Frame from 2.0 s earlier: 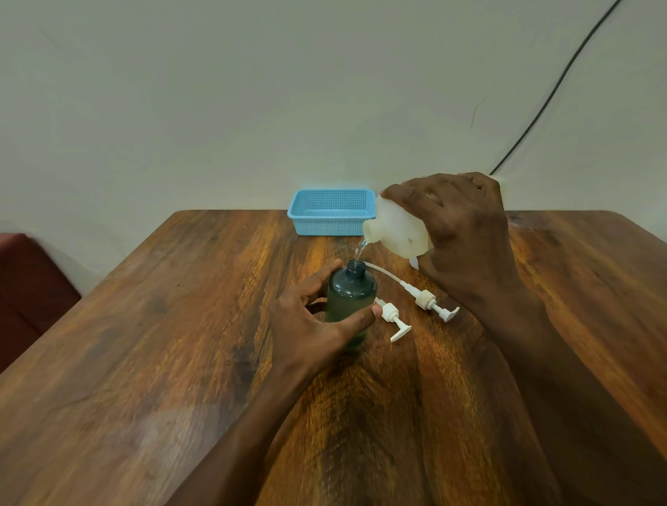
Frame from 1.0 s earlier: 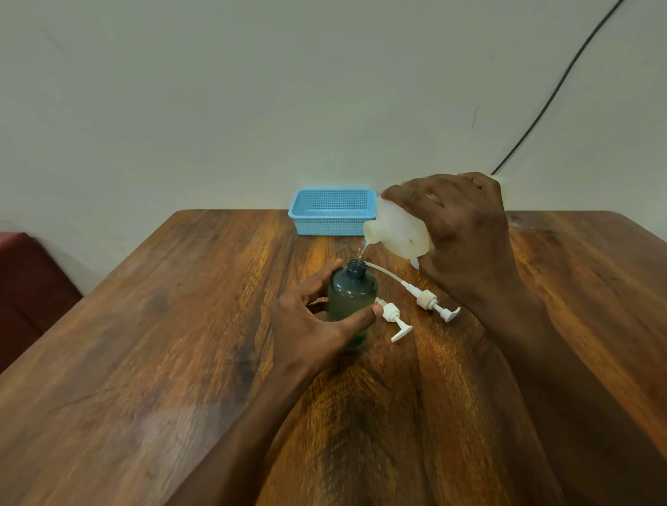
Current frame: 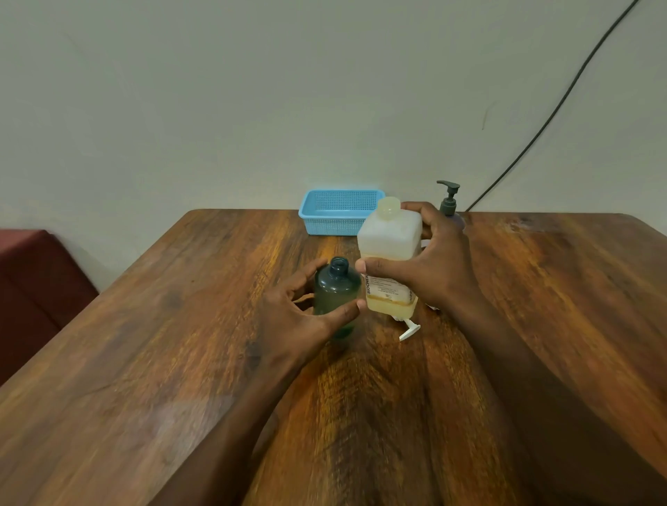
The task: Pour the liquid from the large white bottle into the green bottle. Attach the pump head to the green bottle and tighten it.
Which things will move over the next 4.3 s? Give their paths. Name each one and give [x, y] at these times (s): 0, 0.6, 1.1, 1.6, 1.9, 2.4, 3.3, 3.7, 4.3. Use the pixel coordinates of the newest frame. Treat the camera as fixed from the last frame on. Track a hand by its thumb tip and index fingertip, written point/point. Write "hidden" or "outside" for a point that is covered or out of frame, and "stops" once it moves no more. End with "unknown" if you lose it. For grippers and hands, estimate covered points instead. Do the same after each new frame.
green translucent bottle: [338, 296] [285, 300] [283, 301] [282, 305] stops
large white rectangular bottle: [390, 261] [335, 295] [327, 308] [308, 343] stops
white pump head with short tube: [405, 323] [405, 323] [405, 323] [405, 323] [405, 323] [422, 384] [211, 383] [260, 221] [260, 200]
white pump head with long curved tube: [435, 299] [435, 299] [435, 299] [417, 293] [421, 294] [444, 306] [437, 314] stops
left hand: [361, 303]/[325, 253] [306, 301]/[269, 264] [304, 304]/[267, 271] [298, 313]/[251, 284] [372, 329]/[342, 307] [390, 335]/[387, 312] [298, 303]/[238, 271] [303, 300]/[261, 269] [298, 303]/[258, 271]
right hand: [361, 262]/[398, 204] [326, 288]/[357, 237] [329, 292]/[353, 242] [405, 305]/[402, 292] [415, 324]/[396, 299] [418, 349]/[385, 327] [275, 306]/[282, 267] [295, 215]/[303, 187] [298, 199]/[305, 172]

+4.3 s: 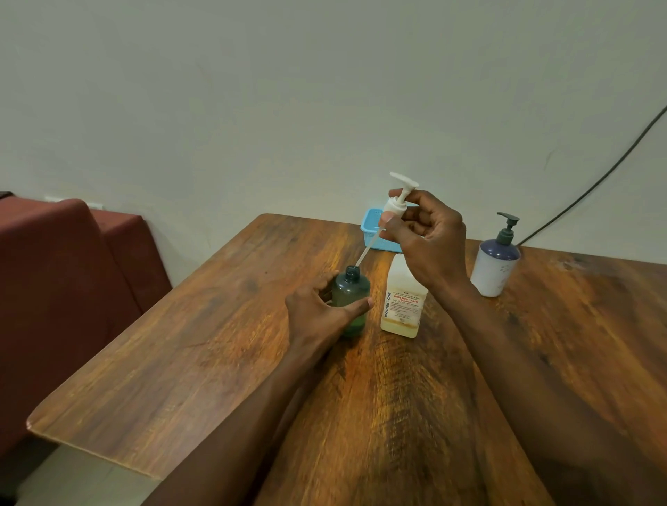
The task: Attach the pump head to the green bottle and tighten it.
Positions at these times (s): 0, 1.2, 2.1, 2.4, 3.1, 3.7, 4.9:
green translucent bottle: [350, 300] [383, 293] [392, 288] [389, 287] [396, 287] [402, 280] [403, 282]
white pump head with short tube: [394, 208] [409, 244] [414, 233] [415, 234] [424, 235] [427, 224] [427, 228]
left hand: [370, 298]/[336, 268] [408, 279]/[375, 239] [412, 272]/[390, 237] [416, 273]/[389, 237] [423, 270]/[395, 237] [431, 262]/[398, 223] [431, 265]/[403, 228]
right hand: [389, 212]/[396, 192] [379, 251]/[399, 235] [403, 239]/[405, 189] [406, 230]/[404, 212] [407, 238]/[409, 225] [414, 239]/[418, 185] [421, 230]/[410, 194]

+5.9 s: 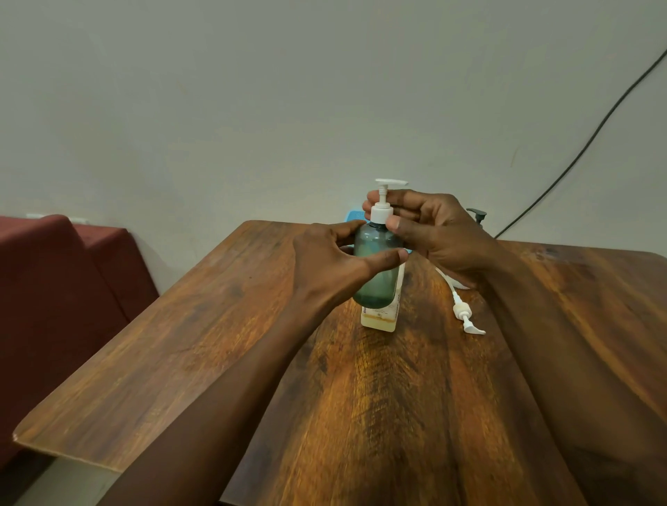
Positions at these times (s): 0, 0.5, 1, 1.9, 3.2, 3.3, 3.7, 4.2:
green translucent bottle: [377, 265] [378, 267] [376, 265] [375, 255] [360, 223] [360, 217] [366, 192] [362, 205]
white pump head with short tube: [381, 213] [384, 215] [381, 214] [371, 203] [365, 175] [363, 169] [370, 154] [367, 178]
left hand: [401, 243]/[374, 217] [404, 247]/[375, 221] [401, 247]/[371, 219] [396, 233]/[369, 216] [380, 206]/[354, 180] [377, 199]/[352, 173] [381, 180]/[360, 163] [376, 200]/[357, 188]
right hand: [389, 221]/[375, 199] [384, 211]/[381, 196] [375, 212]/[373, 197] [373, 200]/[368, 190] [363, 186]/[361, 169] [358, 186]/[359, 164] [364, 155]/[369, 154] [361, 181]/[365, 182]

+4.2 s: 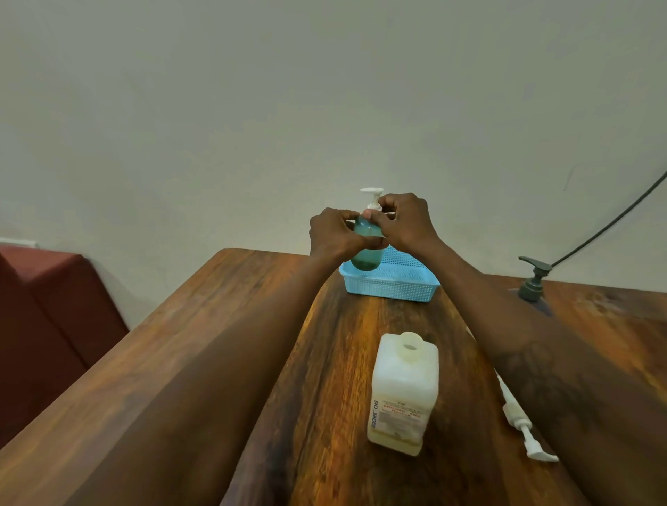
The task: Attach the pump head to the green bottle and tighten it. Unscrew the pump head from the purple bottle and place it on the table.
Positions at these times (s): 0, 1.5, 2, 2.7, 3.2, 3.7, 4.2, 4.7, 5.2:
green translucent bottle: [367, 242] [364, 261] stops
white pump head with short tube: [374, 207] [363, 235] stops
purple bottle with white label: [537, 307] [537, 307] [537, 307] [565, 323] [551, 337] [439, 417] [417, 464] [395, 438] [410, 504]
dark pump head with yellow tube: [532, 288] [532, 288] [532, 288] [582, 269] [593, 221] [479, 284] [457, 330] [438, 322] [459, 355]
left hand: [387, 237]/[360, 218] [405, 242]/[370, 222] [548, 274]/[501, 232] [566, 299]/[510, 247] [606, 310]/[513, 234] [484, 397]/[429, 310] [453, 451]/[421, 356] [443, 423]/[394, 323] [472, 482]/[413, 351]
right hand: [366, 211]/[372, 211] [435, 243]/[442, 235] [529, 265]/[548, 242] [574, 244]/[579, 230] [597, 169]/[585, 157] [422, 295]/[434, 270] [409, 339]/[418, 301] [407, 324]/[432, 239] [405, 358]/[436, 225]

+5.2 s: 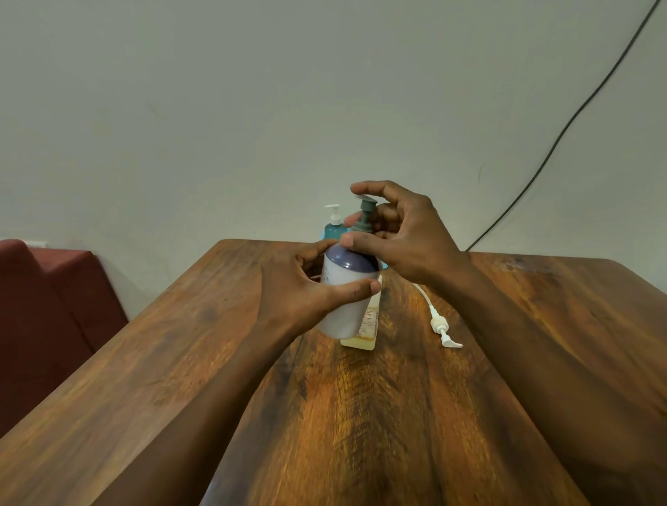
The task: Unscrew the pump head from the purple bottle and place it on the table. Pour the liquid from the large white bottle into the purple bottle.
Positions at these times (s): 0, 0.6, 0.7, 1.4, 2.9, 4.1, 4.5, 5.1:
large white rectangular bottle: [369, 318] [369, 318] [369, 318] [369, 318] [357, 308] [363, 266] stops
purple bottle with white label: [347, 290] [347, 306] [346, 310] [342, 333] [306, 327] [316, 319] stops
dark pump head with yellow tube: [363, 225] [377, 221] [389, 209] [442, 279] [394, 342] stops
left hand: [371, 279]/[351, 241] [361, 302]/[353, 265] [359, 311]/[353, 270] [360, 338]/[344, 290] [319, 327]/[295, 288] [335, 319]/[310, 280] stops
right hand: [345, 238]/[360, 183] [379, 240]/[369, 208] [394, 224]/[388, 188] [432, 286]/[443, 273] [339, 307]/[358, 266] [365, 284]/[345, 248] [366, 284]/[343, 250] [370, 284]/[341, 254]

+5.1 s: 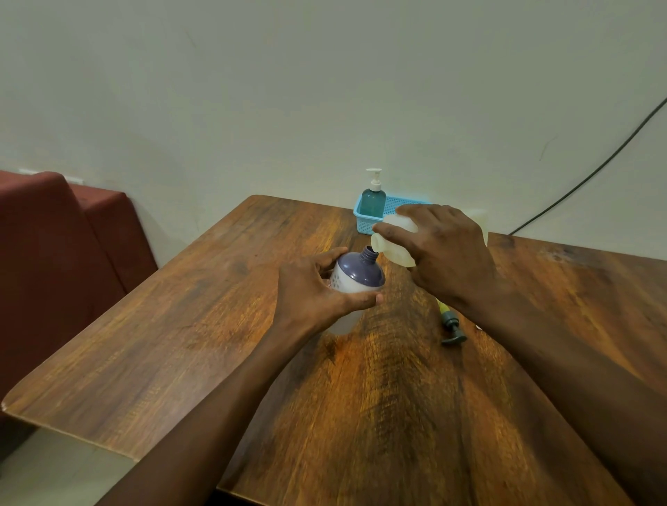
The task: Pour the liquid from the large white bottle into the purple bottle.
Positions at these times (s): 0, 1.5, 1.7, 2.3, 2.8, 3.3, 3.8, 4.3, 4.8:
right hand: [415, 257]/[389, 220] [417, 248]/[391, 219] [417, 249]/[391, 218] [418, 247]/[392, 217] [420, 245]/[391, 217] [420, 242]/[392, 217] stops

